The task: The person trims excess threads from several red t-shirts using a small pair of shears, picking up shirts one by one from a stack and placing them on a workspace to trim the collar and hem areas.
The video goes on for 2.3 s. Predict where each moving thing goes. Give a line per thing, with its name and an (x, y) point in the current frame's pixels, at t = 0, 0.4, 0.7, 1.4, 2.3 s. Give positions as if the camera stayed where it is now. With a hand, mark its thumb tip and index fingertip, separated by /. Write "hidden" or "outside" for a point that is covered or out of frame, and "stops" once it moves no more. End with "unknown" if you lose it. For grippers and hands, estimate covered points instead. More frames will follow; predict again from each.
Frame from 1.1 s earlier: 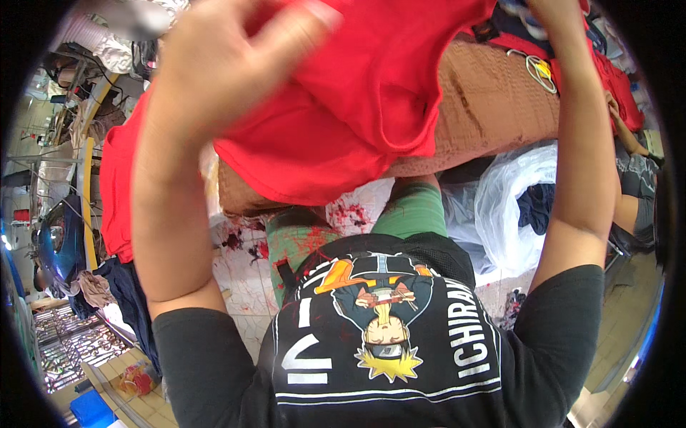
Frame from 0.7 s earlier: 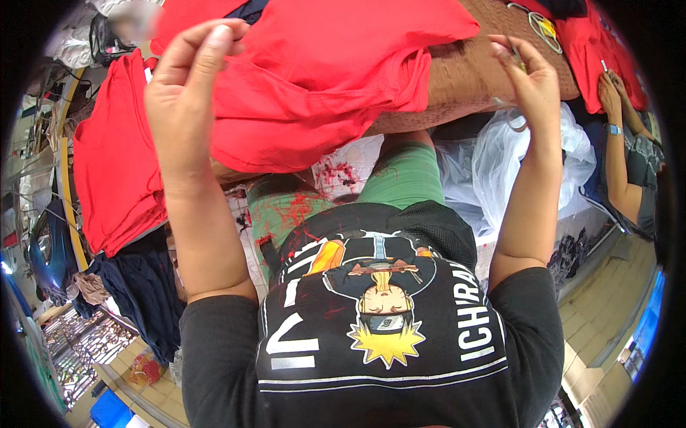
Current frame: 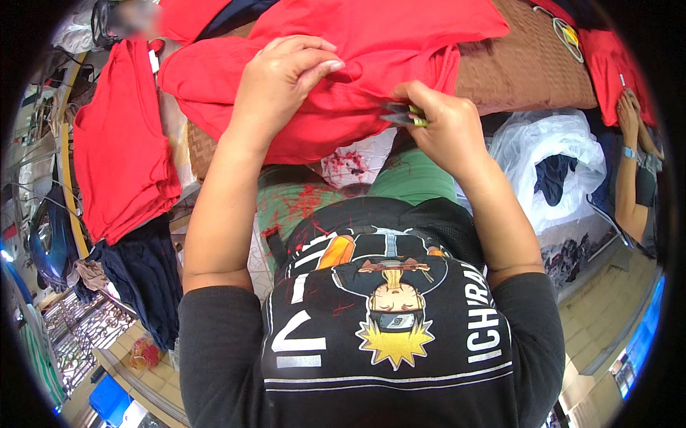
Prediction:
small thread shears: (405, 116) (440, 139) (501, 107) (462, 112) (455, 100)
left hand: (328, 67)/(334, 58) (352, 134)/(355, 143) (349, 207)/(348, 197) (408, 106)/(399, 86) (394, 70)/(385, 74)
right hand: (414, 118)/(397, 96) (427, 136)/(406, 104) (474, 94)/(463, 80) (439, 112)/(441, 103) (425, 99)/(423, 87)

